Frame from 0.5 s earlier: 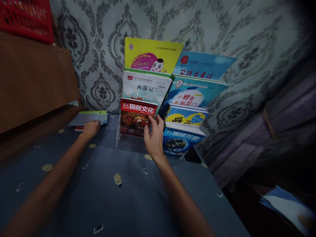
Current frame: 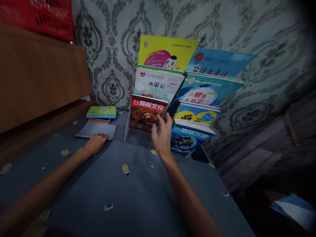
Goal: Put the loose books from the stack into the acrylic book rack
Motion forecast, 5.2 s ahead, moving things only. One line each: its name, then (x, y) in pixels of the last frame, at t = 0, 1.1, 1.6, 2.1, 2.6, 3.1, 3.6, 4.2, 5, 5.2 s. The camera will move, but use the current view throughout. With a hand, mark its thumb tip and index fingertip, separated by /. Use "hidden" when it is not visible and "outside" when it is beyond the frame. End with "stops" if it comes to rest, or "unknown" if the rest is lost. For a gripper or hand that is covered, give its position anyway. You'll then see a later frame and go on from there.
gray notebook: (96, 130) (115, 170) (113, 169) (114, 170) (113, 170) (117, 170) (114, 168) (115, 167) (124, 167) (129, 163)
left hand: (104, 140)/(106, 140) (117, 163)/(119, 161) (104, 151)/(108, 148) (98, 149)/(105, 151) (100, 149)/(105, 151) (113, 166)/(120, 165) (130, 175)/(135, 167) (114, 187)/(122, 180) (119, 168)/(123, 167) (124, 153)/(124, 151)
right hand: (155, 125)/(155, 114) (130, 168)/(124, 162) (114, 175)/(110, 170) (93, 170)/(87, 168) (119, 162)/(112, 158) (140, 167)/(132, 162) (141, 169)/(132, 162) (128, 195)/(127, 179) (139, 172)/(140, 166) (148, 167)/(144, 164)

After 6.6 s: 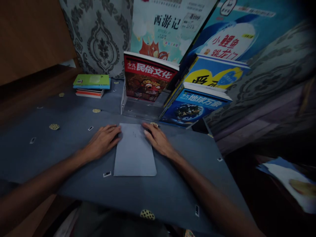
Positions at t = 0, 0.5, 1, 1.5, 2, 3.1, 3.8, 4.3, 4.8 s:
gray notebook: (134, 149) (134, 149) (135, 149) (134, 148) (134, 149) (139, 120) (138, 111) (146, 77) (152, 68)
left hand: (119, 138)/(122, 134) (145, 158)/(153, 154) (132, 150)/(140, 147) (125, 147)/(130, 141) (124, 146)/(125, 135) (124, 113)/(129, 109) (121, 108)/(124, 105) (123, 78)/(127, 74) (124, 72)/(134, 63)
right hand: (143, 132)/(139, 125) (147, 134)/(143, 126) (142, 144)/(136, 141) (135, 175)/(141, 182) (147, 151)/(148, 152) (154, 124)/(152, 127) (153, 116)/(151, 120) (167, 88)/(162, 87) (171, 83)/(166, 82)

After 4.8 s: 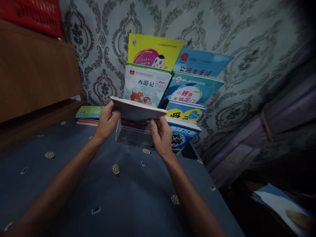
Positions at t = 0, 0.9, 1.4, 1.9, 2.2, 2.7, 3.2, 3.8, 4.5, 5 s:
left hand: (119, 112)/(126, 107) (120, 112)/(123, 109) (122, 112)/(123, 108) (123, 110)/(122, 109) (123, 110)/(122, 111) (124, 108)/(123, 111) (124, 105)/(122, 110) stops
right hand: (152, 121)/(149, 119) (146, 123)/(146, 114) (146, 125)/(147, 115) (145, 125)/(147, 115) (145, 125)/(147, 114) (146, 123)/(147, 115) (146, 120)/(147, 114) (147, 121)/(147, 114) (148, 121)/(148, 112) (147, 121)/(149, 111)

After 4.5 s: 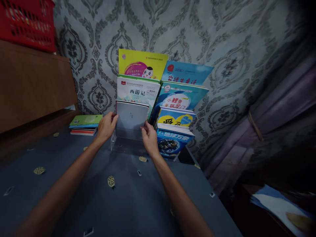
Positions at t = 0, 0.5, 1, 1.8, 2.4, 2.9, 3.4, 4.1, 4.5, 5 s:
left hand: (117, 115)/(117, 118) (117, 114)/(116, 118) (117, 116)/(117, 117) (115, 117)/(115, 117) (116, 117)/(114, 116) (114, 118)/(113, 116) (107, 122)/(109, 121) (92, 125)/(92, 123) (95, 124)/(94, 122) (88, 132)/(90, 130)
right hand: (142, 128)/(141, 120) (141, 129)/(143, 119) (141, 129)/(142, 119) (140, 129)/(141, 120) (142, 128)/(141, 119) (142, 127)/(142, 118) (142, 128)/(141, 118) (125, 172)/(117, 163) (124, 173)/(117, 169) (123, 174)/(115, 173)

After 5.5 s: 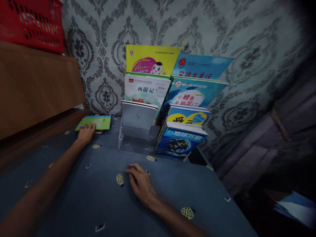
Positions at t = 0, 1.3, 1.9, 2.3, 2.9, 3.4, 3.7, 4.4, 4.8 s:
lime green book: (94, 122) (91, 149) (95, 168) (103, 182) (153, 199) (175, 209) (173, 202) (171, 210) (172, 217)
left hand: (92, 130)/(96, 125) (93, 143)/(94, 139) (96, 161)/(98, 152) (102, 174)/(105, 162) (149, 189)/(148, 176) (149, 172)/(152, 169) (147, 171)/(153, 170) (144, 169)/(149, 170) (146, 177)/(149, 172)
right hand: (131, 174)/(124, 173) (130, 175)/(122, 173) (131, 173)/(124, 171) (140, 173)/(133, 168) (187, 176)/(182, 171) (185, 181)/(178, 176) (183, 183)/(177, 178) stops

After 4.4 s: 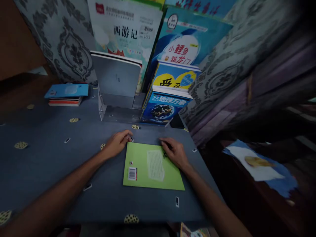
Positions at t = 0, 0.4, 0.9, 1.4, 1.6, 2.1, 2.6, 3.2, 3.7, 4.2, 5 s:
left hand: (128, 137)/(133, 137) (130, 143)/(134, 138) (132, 141)/(133, 138) (133, 146)/(133, 142) (133, 145)/(133, 143) (135, 146)/(134, 144) (146, 149)/(147, 149) (142, 144)/(144, 142) (141, 144)/(143, 142) (146, 153)/(152, 151) (173, 158)/(174, 153)
right hand: (162, 142)/(157, 141) (162, 143)/(158, 140) (161, 144)/(156, 143) (121, 167)/(117, 154) (124, 167)/(122, 153) (165, 166)/(162, 152) (172, 165)/(167, 152) (133, 181)/(122, 173) (139, 196)/(127, 187) (175, 155)/(167, 149) (188, 152)/(173, 142)

